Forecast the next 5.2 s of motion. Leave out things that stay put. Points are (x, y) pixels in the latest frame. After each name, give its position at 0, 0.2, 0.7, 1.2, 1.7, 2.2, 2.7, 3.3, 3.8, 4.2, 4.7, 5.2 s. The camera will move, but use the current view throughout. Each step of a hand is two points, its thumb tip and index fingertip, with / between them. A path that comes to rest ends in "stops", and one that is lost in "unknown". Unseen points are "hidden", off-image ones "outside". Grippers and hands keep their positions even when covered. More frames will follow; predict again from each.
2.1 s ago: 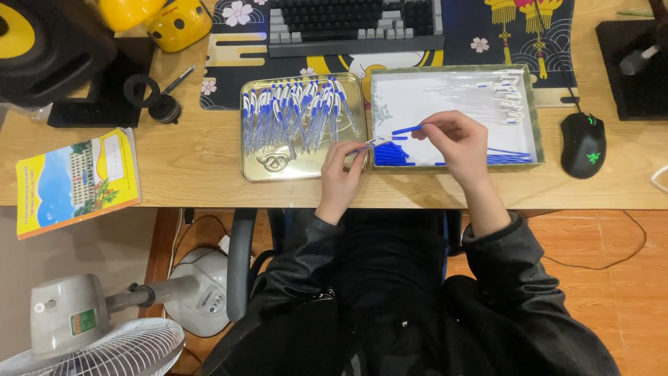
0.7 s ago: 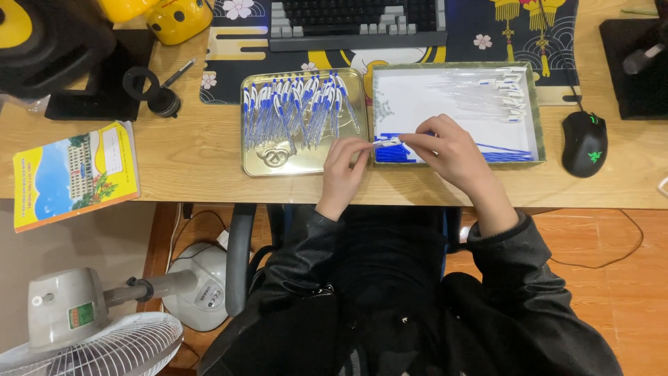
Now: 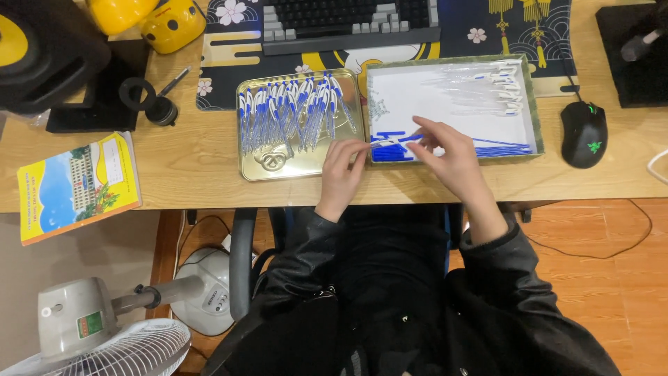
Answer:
clear pen with white clip: (380, 144) (378, 141) (381, 146) (382, 147) (378, 143) (379, 144) (379, 146) (378, 146) (331, 124) (307, 113) hidden hidden
clear pen with white clip: hidden hidden hidden hidden hidden hidden hidden hidden hidden hidden (457, 106) (352, 104)
left hand: (365, 152)/(370, 146) (365, 150)/(368, 145) (368, 153)/(373, 148) (367, 154)/(375, 144) (362, 152)/(370, 144) (363, 153)/(370, 145) (362, 154)/(371, 145) (362, 154)/(371, 145) (324, 142)/(326, 128) (318, 120)/(315, 110) (325, 128)/(328, 116) (337, 126)/(336, 113)
right hand: (412, 148)/(411, 124) (428, 153)/(422, 133) (426, 161)/(424, 134) (410, 169)/(407, 140) (415, 166)/(411, 139) (409, 171)/(403, 143) (409, 173)/(401, 144) (404, 174)/(400, 141) (408, 168)/(402, 145) (446, 131)/(438, 120) (458, 110)/(462, 106) (375, 102)/(370, 88)

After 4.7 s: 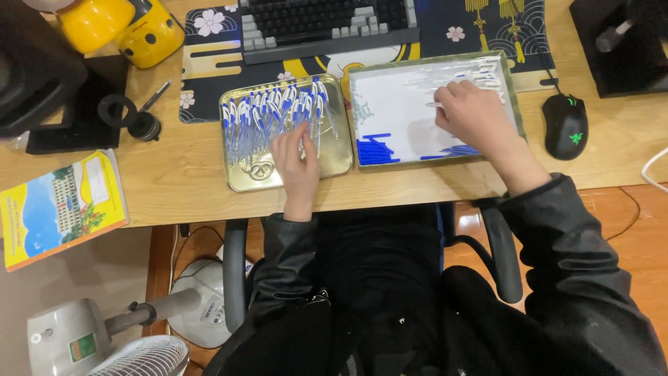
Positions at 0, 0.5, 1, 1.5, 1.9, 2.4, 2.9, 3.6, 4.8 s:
clear pen with white clip: (438, 104) (334, 109) (306, 134) (350, 170) (358, 155) (360, 159) (353, 150) stops
blue ink refill: hidden hidden hidden hidden hidden hidden hidden (458, 136) (390, 140)
left hand: (308, 135)/(310, 123) (320, 132)/(319, 119) (312, 131)/(306, 117) (368, 167)/(353, 162) (370, 159)/(355, 152) (371, 160)/(357, 154) (367, 154)/(355, 145) (365, 150)/(353, 143) (363, 150)/(350, 142)
right hand: (440, 108)/(443, 104) (357, 106)/(351, 92) (363, 93)/(356, 85) (387, 134)/(377, 124) (392, 157)/(384, 153) (392, 162)/(380, 157) (429, 145)/(426, 142) (465, 146)/(467, 146) (394, 144)/(388, 140)

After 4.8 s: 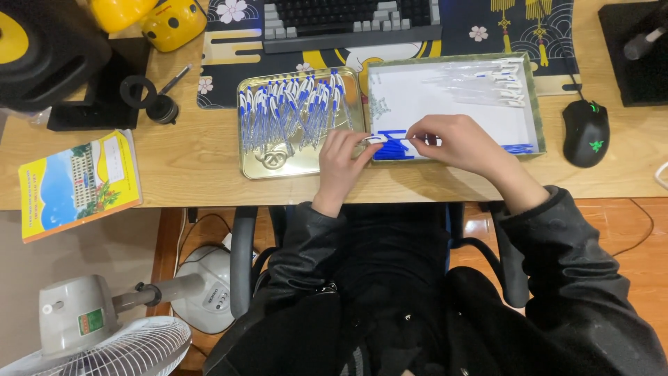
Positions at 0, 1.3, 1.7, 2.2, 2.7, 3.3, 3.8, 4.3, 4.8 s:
clear pen with white clip: (369, 140) (364, 139) (366, 141) (362, 141) (362, 140) (367, 142) (366, 142) (369, 144) (357, 155)
blue pen plunger: hidden (397, 137) (397, 135) (402, 123) (385, 136) (385, 140) hidden hidden hidden
left hand: (381, 146)/(369, 136) (377, 145)/(366, 137) (378, 146)/(368, 137) (375, 144)/(365, 135) (374, 145)/(363, 135) (378, 147)/(367, 137) (379, 147)/(364, 132) (380, 151)/(367, 141) (381, 155)/(360, 155)
right hand: (414, 141)/(407, 136) (398, 146)/(393, 138) (396, 143)/(390, 134) (398, 125)/(391, 117) (390, 141)/(384, 136) (386, 146)/(382, 135) (405, 158)/(398, 131) (585, 105)/(587, 95) (565, 144)/(586, 114)

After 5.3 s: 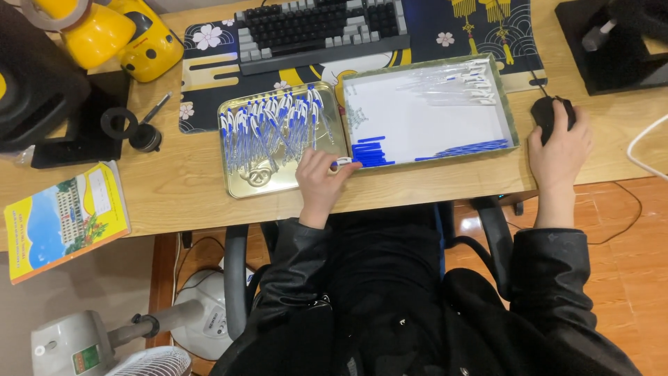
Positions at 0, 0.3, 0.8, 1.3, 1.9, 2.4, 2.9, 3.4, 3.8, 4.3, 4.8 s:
clear pen with white clip: (337, 163) (333, 161) (333, 166) (297, 132) hidden hidden hidden hidden hidden hidden hidden
clear pen with white clip: hidden hidden hidden hidden hidden (413, 114) (314, 97) (313, 108) (314, 113) (310, 122) (356, 144)
left hand: (362, 163)/(343, 164) (355, 160)/(344, 158) (348, 162)/(344, 152) (305, 140)/(295, 123) (373, 162)/(375, 134) (356, 139)/(359, 126) (316, 116)/(315, 102) (317, 118)/(317, 103) (319, 118)/(321, 103) (300, 119)/(309, 113) (367, 147)/(362, 140)

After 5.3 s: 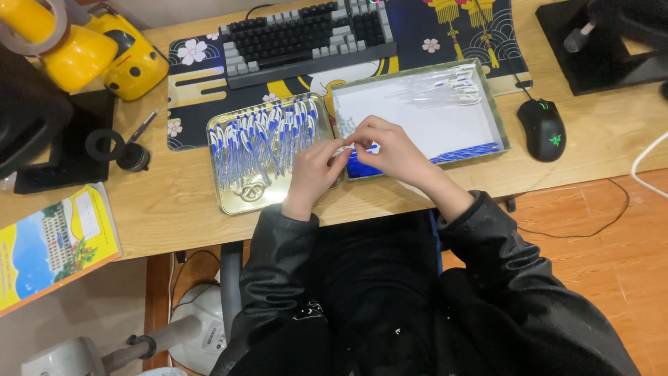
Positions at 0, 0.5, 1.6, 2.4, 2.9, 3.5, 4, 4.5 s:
clear pen with white clip: (341, 150) (339, 151) (356, 152) (350, 154) (344, 155) stops
blue ink refill: hidden hidden hidden hidden (428, 102) (404, 123) hidden hidden
left hand: (350, 153)/(350, 146) (348, 152)/(349, 145) (346, 172)/(345, 147) (332, 172)/(337, 161) (328, 172)/(332, 160) stops
right hand: (356, 147)/(348, 144) (355, 148)/(347, 145) (375, 145)/(374, 137) (473, 143)/(467, 151) (443, 123)/(432, 107) (416, 113)/(406, 121) (364, 144)/(360, 140) (368, 147)/(364, 141)

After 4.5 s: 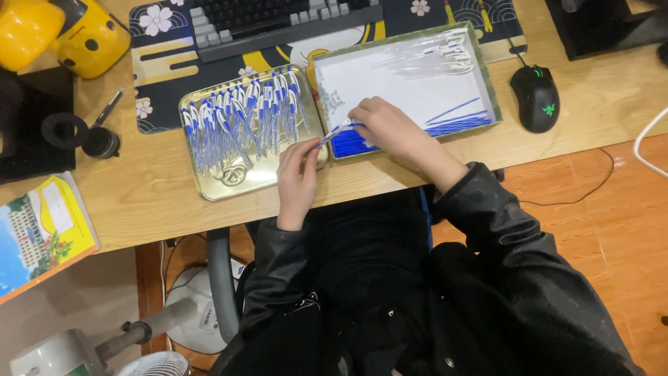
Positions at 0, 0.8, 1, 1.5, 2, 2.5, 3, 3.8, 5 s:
clear pen with white clip: (332, 135) (327, 137) (331, 137) (332, 141) (335, 147) (328, 138) (343, 146) (344, 146) (342, 155)
blue pen plunger: (355, 125) (373, 120) (362, 124) (360, 132) (371, 141) (359, 124) hidden hidden hidden
left hand: (316, 151)/(319, 140) (313, 151)/(315, 142) (312, 152)/(316, 143) (311, 153)/(317, 143) (311, 153)/(319, 144) (307, 151)/(312, 142) (314, 153)/(323, 143) (322, 157)/(332, 147) (306, 165)/(321, 152)
right hand: (358, 126)/(354, 119) (367, 125)/(359, 115) (362, 127)/(353, 123) (359, 133)/(352, 131) (362, 146)/(355, 135) (377, 142)/(365, 120) (353, 151)/(350, 138) (395, 122)/(384, 108) (349, 159)/(347, 144)

